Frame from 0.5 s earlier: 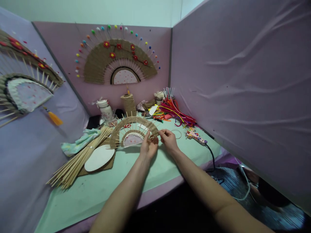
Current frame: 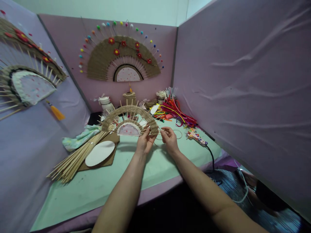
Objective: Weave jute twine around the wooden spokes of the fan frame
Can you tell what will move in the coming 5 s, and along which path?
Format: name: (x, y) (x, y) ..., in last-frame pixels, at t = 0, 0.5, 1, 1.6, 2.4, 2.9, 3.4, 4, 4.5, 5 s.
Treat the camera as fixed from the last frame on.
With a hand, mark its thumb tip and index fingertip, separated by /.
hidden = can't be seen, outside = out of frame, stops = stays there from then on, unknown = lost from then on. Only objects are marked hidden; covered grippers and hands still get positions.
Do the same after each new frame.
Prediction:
small fan frame with wooden spokes and jute band: (129, 121) (128, 120) (129, 119) (129, 120) (123, 118) (125, 122) (132, 122) (133, 123) (129, 121) (132, 121)
strand of jute twine: (161, 131) (161, 132) (161, 132) (159, 131) (155, 134) (154, 136) (159, 135) stops
left hand: (149, 128)/(150, 125) (148, 128)/(148, 124) (148, 128)/(148, 125) (146, 128)/(147, 125) (146, 127)/(144, 123) (143, 127)/(143, 124) (150, 130)/(149, 126) (149, 131)/(149, 127) (147, 130)/(146, 126) (150, 131)/(149, 126)
right hand: (161, 130)/(162, 129) (163, 130)/(162, 130) (164, 130)/(160, 131) (162, 132)/(158, 131) (158, 136)/(154, 133) (156, 139)/(152, 138) (159, 134)/(159, 138) (159, 134)/(160, 137) (161, 134)/(159, 134) (163, 133)/(162, 134)

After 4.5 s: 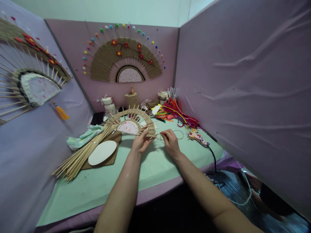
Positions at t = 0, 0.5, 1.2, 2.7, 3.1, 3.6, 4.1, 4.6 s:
small fan frame with wooden spokes and jute band: (130, 121) (133, 121) (141, 124) (147, 127) (148, 128) (149, 129) (149, 129) (152, 131)
strand of jute twine: (160, 135) (162, 135) (164, 133) (166, 136) (166, 134) (166, 135) (168, 135) (171, 135)
left hand: (149, 130)/(148, 126) (151, 131)/(150, 126) (155, 135)/(158, 132) (153, 137)/(157, 133) (155, 137)/(159, 134) (153, 140)/(157, 134) (152, 141)/(155, 134) (152, 142)/(156, 137)
right hand: (162, 134)/(160, 134) (164, 133)/(163, 135) (165, 132)/(164, 134) (168, 133)/(167, 136) (165, 133)/(165, 135) (165, 133)/(167, 135) (169, 132)/(169, 134) (172, 132)/(173, 134)

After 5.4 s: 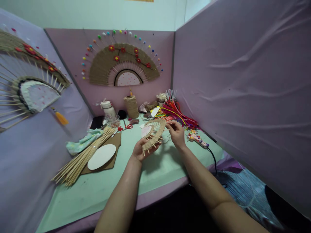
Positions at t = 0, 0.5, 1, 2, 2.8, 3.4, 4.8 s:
small fan frame with wooden spokes and jute band: (153, 133) (145, 138) (142, 135) (146, 129) (144, 136) (143, 137) (140, 140)
strand of jute twine: (167, 135) (170, 137) (170, 137) (170, 137) (170, 137) (170, 137) (165, 141)
left hand: (150, 142)/(157, 136) (137, 131)/(138, 131) (140, 133)/(140, 130) (142, 134)/(144, 132) (136, 133)/(137, 132) (139, 122)/(135, 116) (143, 129)/(142, 131)
right hand: (167, 124)/(167, 124) (152, 126)/(152, 127) (143, 129)/(144, 126) (151, 120)/(152, 122) (154, 123)/(154, 117) (153, 125)/(151, 122) (150, 130)/(149, 127)

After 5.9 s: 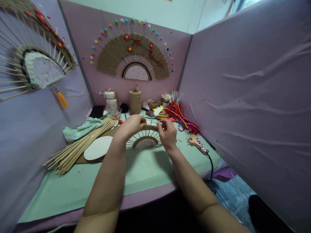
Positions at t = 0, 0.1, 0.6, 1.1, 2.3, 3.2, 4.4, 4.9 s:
small fan frame with wooden spokes and jute band: (144, 136) (145, 136) (149, 136) (153, 137) (153, 137) (149, 134) (153, 133) (158, 134)
strand of jute twine: (158, 123) (159, 124) (156, 125) (159, 126) (165, 127) (166, 127) (166, 129) (167, 129)
left hand: (145, 125)/(146, 127) (145, 125)/(146, 127) (150, 123)/(154, 116) (156, 126)/(159, 122) (155, 124)/(157, 123) (159, 120)/(164, 114) (159, 130)/(161, 120) (161, 129)/(161, 122)
right hand: (159, 123)/(159, 123) (159, 126)/(160, 124) (158, 128)/(155, 126) (160, 129)/(160, 125) (168, 129)/(167, 130) (166, 130)/(165, 131) stops

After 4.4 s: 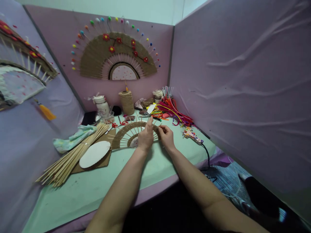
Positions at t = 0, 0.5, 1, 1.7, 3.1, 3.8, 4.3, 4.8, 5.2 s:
strand of jute twine: (157, 126) (157, 127) (164, 128) (164, 129) (166, 130) (168, 131) (168, 133) (169, 140) (164, 137)
left hand: (152, 128)/(152, 118) (153, 127)/(152, 120) (153, 127)/(153, 121) (153, 127)/(154, 121) (149, 123)/(150, 117) (150, 125)/(151, 120) (148, 123)/(149, 118) stops
right hand: (159, 127)/(158, 128) (160, 129)/(158, 128) (167, 128)/(168, 127) (167, 130)/(165, 130) (168, 131)/(167, 132) (170, 129)/(169, 130) (171, 132)/(173, 130) (173, 135)/(175, 131) (165, 139)/(165, 135)

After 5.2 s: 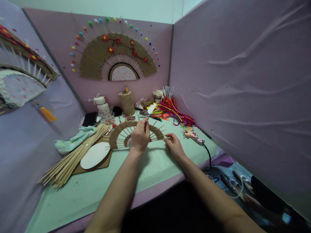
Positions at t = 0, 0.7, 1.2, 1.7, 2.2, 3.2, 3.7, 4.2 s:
small fan frame with wooden spokes and jute band: (130, 134) (130, 133) (151, 121) (129, 120) (128, 121) (126, 124) (130, 123) (127, 122)
strand of jute twine: (164, 138) (153, 131) (167, 136) (162, 132) (157, 128) (154, 130) (159, 131) (157, 131)
left hand: (147, 123)/(148, 118) (147, 122)/(148, 116) (167, 137)/(168, 138) (146, 124)/(150, 122) (145, 125)/(146, 121) (151, 128)/(150, 126) (154, 132)/(152, 130) (152, 130)/(150, 129)
right hand: (165, 139)/(166, 135) (159, 140)/(158, 143) (176, 127)/(178, 135) (156, 125)/(158, 131) (158, 127)/(158, 130) (156, 130)/(155, 131) (159, 130)/(161, 132) (160, 130)/(159, 131)

